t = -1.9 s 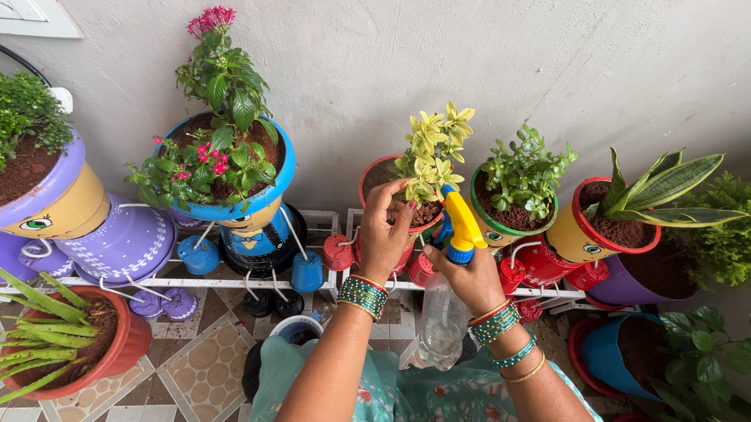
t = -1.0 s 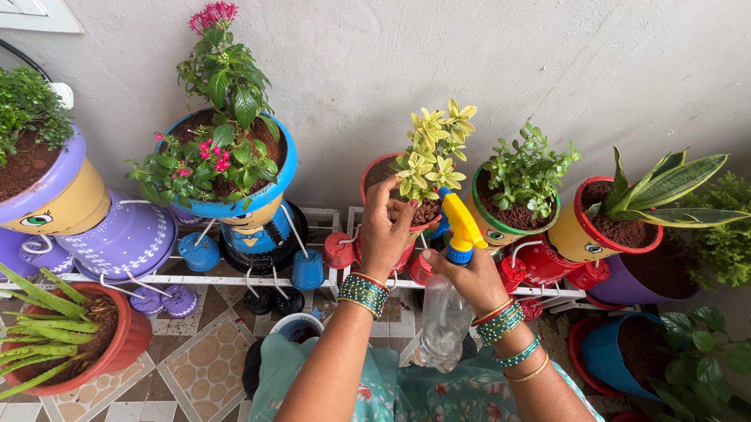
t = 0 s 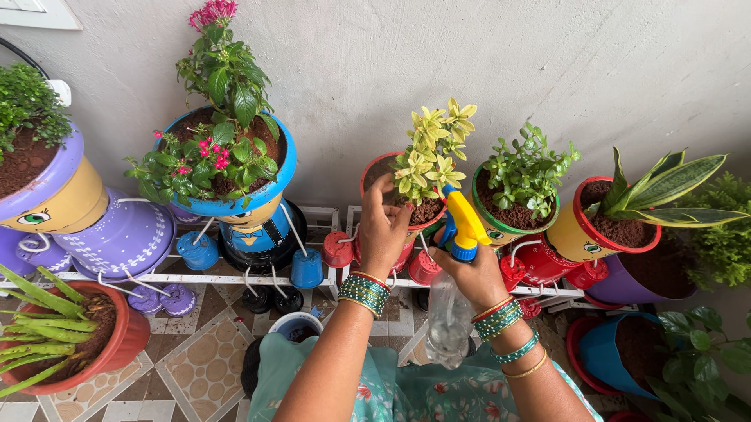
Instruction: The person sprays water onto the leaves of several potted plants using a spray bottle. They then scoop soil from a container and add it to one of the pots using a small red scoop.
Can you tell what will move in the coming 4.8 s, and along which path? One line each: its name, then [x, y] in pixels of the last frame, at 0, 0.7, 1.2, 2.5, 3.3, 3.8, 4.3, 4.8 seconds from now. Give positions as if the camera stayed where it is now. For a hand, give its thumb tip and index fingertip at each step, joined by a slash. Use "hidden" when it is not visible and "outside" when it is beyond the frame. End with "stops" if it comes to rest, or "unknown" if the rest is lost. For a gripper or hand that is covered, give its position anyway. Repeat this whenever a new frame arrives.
left hand: [411, 206]/[389, 175] [413, 211]/[390, 178] [418, 215]/[393, 179] [420, 213]/[399, 187] stops
right hand: [429, 253]/[440, 236] [432, 251]/[443, 242] [436, 246]/[448, 242] [439, 243]/[448, 236] [442, 243]/[454, 230] [427, 253]/[435, 240] [426, 259]/[436, 247] [428, 260]/[437, 249]

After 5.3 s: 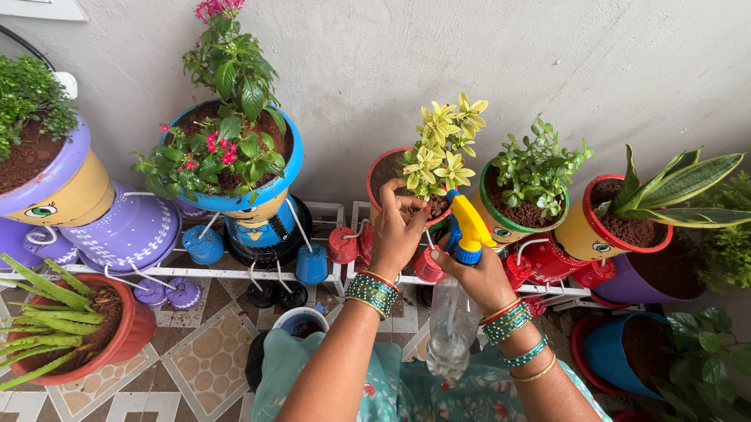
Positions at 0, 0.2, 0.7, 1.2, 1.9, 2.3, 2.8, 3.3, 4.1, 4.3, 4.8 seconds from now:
clear spray bottle with yellow and blue trigger head: [458, 286] [459, 284] [456, 259] [457, 251] [460, 252] [456, 251] [456, 257] [455, 264] [466, 257] [466, 260] [473, 255]
left hand: [423, 211]/[404, 184] [423, 212]/[404, 183] [414, 196]/[380, 156] [438, 190]/[409, 135] [430, 202]/[410, 155] [428, 207]/[417, 157] [425, 207]/[413, 158] [425, 204]/[411, 155] [422, 200]/[404, 147] stops
right hand: [433, 256]/[443, 248] [434, 252]/[446, 240] [431, 238]/[450, 205] [427, 233]/[441, 210] [424, 245]/[446, 202] [426, 236]/[440, 213] [421, 242]/[440, 230] [423, 244]/[438, 235] [441, 231]/[457, 208] [441, 233]/[455, 219] [448, 228]/[463, 214]

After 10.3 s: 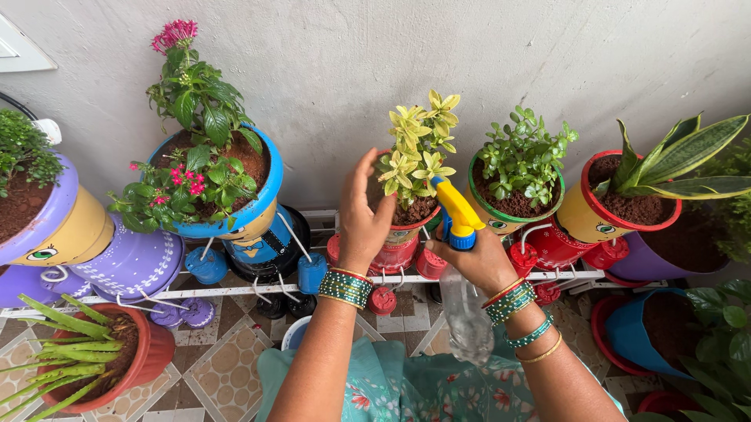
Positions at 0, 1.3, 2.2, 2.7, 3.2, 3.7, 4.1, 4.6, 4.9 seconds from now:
clear spray bottle with yellow and blue trigger head: [462, 267] [455, 284] [458, 283] [462, 277] [456, 278] [456, 278] [456, 269] [464, 259] [465, 261]
left hand: [392, 194]/[372, 151] [396, 201]/[377, 177] [391, 193]/[371, 179] [376, 208]/[377, 194] [382, 198]/[379, 194] [379, 188]/[375, 190] [387, 198]/[382, 192] [389, 198]/[385, 196] [370, 189]/[367, 186]
right hand: [428, 248]/[441, 235] [417, 259]/[429, 251] [420, 255]/[433, 248] [429, 250]/[438, 237] [420, 257]/[432, 240] [419, 258]/[431, 247] [425, 249]/[435, 226] [434, 239]/[447, 214] [438, 239]/[451, 220]

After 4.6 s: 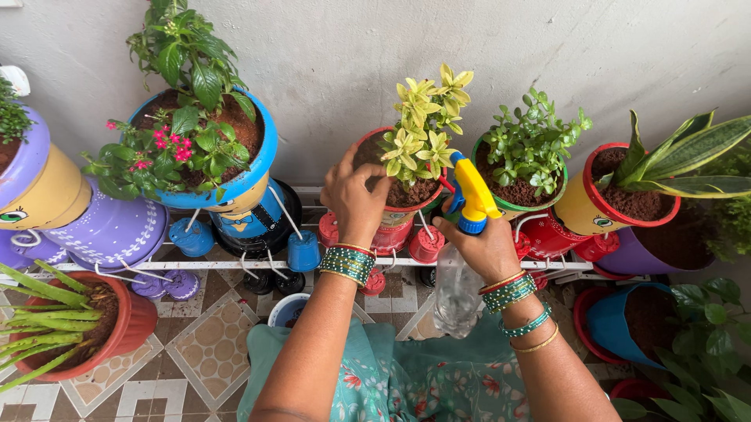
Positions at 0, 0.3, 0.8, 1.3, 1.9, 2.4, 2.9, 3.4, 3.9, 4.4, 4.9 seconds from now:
clear spray bottle with yellow and blue trigger head: [464, 247] [464, 250] [466, 246] [478, 245] [481, 246] [484, 233] [485, 233] [478, 238] [480, 238] [499, 241] [490, 246]
left hand: [389, 181]/[385, 178] [370, 170]/[367, 167] [403, 187]/[398, 124] [397, 197]/[411, 167] [407, 200]/[409, 178] [410, 198]/[407, 180] [411, 197]/[408, 178] [396, 191]/[401, 142] [394, 181]/[392, 170] [446, 136]/[436, 147] [440, 146]/[435, 152]
right hand: [435, 225]/[449, 200] [438, 225]/[452, 207] [438, 223]/[452, 195] [452, 219]/[475, 179] [457, 221]/[466, 206] [469, 209]/[474, 199] [469, 206]/[474, 197] [454, 214]/[470, 194] [456, 216]/[473, 193] [477, 214]/[495, 194] [467, 224]/[480, 201]

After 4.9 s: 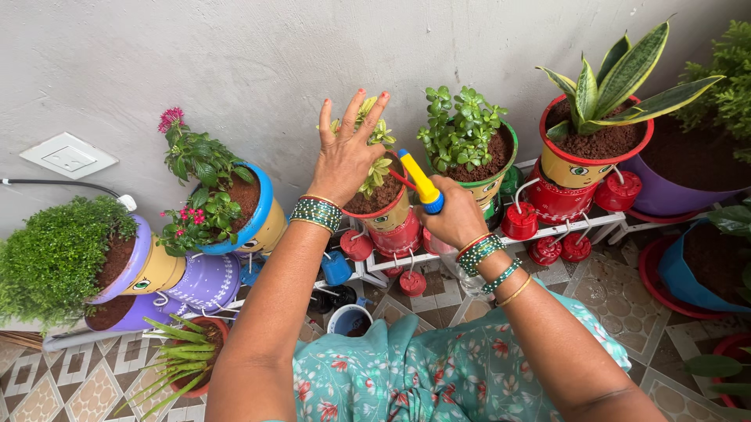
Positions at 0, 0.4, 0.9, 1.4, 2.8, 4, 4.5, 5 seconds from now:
clear spray bottle with yellow and blue trigger head: [446, 224] [427, 228] [434, 222] [438, 221] [434, 220] [402, 229] [397, 234] [393, 236]
left hand: [375, 156]/[373, 162] [375, 153]/[374, 161] [369, 130]/[364, 140] [341, 167]/[356, 165] [369, 151]/[368, 156] [326, 149]/[321, 144] [333, 149]/[329, 149] [330, 140]/[329, 142]
right hand: [417, 211]/[425, 188] [400, 218]/[408, 187] [403, 211]/[411, 189] [407, 209]/[416, 180] [405, 213]/[411, 187] [375, 225]/[378, 194] [371, 229]/[373, 200] [363, 232]/[368, 201]

